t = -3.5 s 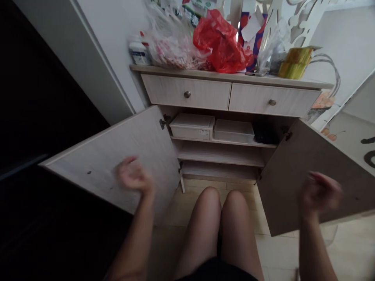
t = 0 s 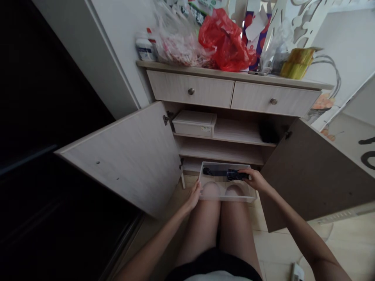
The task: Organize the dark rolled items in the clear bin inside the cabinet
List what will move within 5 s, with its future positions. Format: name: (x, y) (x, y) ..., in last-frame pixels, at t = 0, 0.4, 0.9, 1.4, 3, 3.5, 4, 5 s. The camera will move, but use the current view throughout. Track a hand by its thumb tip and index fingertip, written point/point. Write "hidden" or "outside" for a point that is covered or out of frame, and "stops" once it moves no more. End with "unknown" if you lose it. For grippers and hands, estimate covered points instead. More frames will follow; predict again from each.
dark blue folded umbrella: hidden hidden (265, 131) (255, 135) (225, 183) (225, 183) hidden hidden
dark plaid folded umbrella: hidden hidden hidden (271, 130) (267, 131) (247, 154) (230, 185) (232, 186)
right hand: (243, 179)/(237, 175) (241, 164)/(239, 162) (258, 140)/(262, 137) (262, 143)/(264, 142) (264, 140)/(268, 137) (264, 159)/(267, 159) (246, 187)/(248, 185) (249, 179)/(241, 182)

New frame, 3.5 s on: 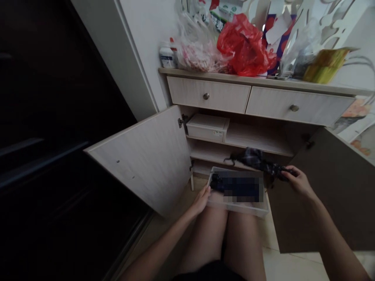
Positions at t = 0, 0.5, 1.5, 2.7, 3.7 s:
clear plastic bin: (236, 192) (236, 192) (237, 192) (237, 191) (262, 170)
white storage box: (208, 127) (208, 127) (208, 127) (219, 132) (206, 151)
dark plaid folded umbrella: (261, 162) (240, 195) stops
right hand: (280, 171)/(284, 170) (258, 200)/(261, 197) (262, 190)/(253, 192) (262, 190)/(255, 193) (287, 170)/(282, 173)

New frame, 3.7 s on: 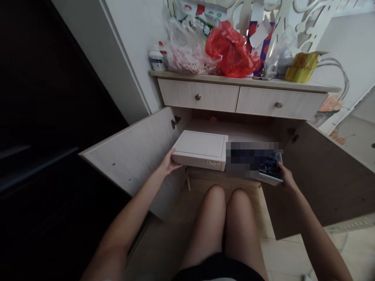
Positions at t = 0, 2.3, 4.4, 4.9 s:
white storage box: (200, 150) (228, 135) (230, 125) (230, 125)
left hand: (175, 151)/(177, 151) (211, 140)/(206, 137) (180, 151)/(183, 153) (94, 173)/(100, 174)
right hand: (276, 162)/(272, 165) (251, 140)/(252, 140) (296, 172)/(297, 174) unknown

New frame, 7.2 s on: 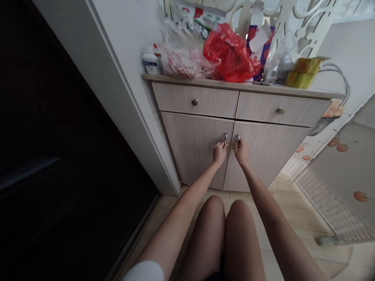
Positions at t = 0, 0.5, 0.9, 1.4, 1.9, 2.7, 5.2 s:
left-hinged wooden cabinet door: (198, 151) (199, 150) (199, 150) (198, 150) (198, 150) (198, 152) (122, 172)
right-hinged wooden cabinet door: (267, 156) (267, 156) (267, 156) (267, 157) (267, 157) (266, 157) (303, 183)
left hand: (226, 145)/(227, 146) (226, 143)/(228, 144) (226, 143)/(228, 143) (217, 147)/(218, 140) (217, 152)/(218, 143) (225, 145)/(225, 145) (216, 134)/(216, 127)
right hand: (235, 142)/(235, 143) (235, 139)/(234, 141) (234, 138)/(234, 140) (245, 156)/(246, 144) (243, 158)/(244, 145) (236, 143)/(235, 142) unknown

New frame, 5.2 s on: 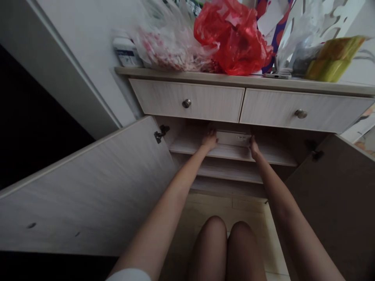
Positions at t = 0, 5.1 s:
white storage box: (233, 138) (192, 136)
left hand: (217, 139)/(216, 130) (198, 145)/(194, 136)

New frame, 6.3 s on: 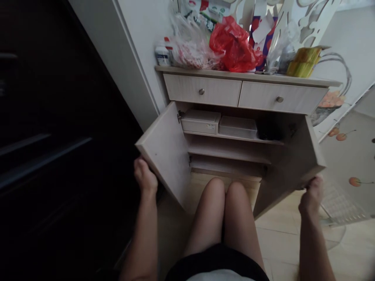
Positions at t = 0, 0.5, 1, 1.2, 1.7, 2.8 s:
left-hinged wooden cabinet door: (168, 152) (200, 141) (203, 138) stops
right-hinged wooden cabinet door: (290, 164) (269, 149) (265, 145) (266, 143) stops
left hand: (139, 158)/(147, 155) (216, 141)/(216, 140) (228, 130)/(229, 129) (229, 128)/(230, 129) (230, 126)/(230, 127) (221, 123)/(225, 138)
right hand: (318, 179)/(304, 174) (254, 144)/(252, 148) (240, 127)/(239, 132) (239, 125)/(238, 130) (238, 123)/(237, 127) (250, 128)/(246, 140)

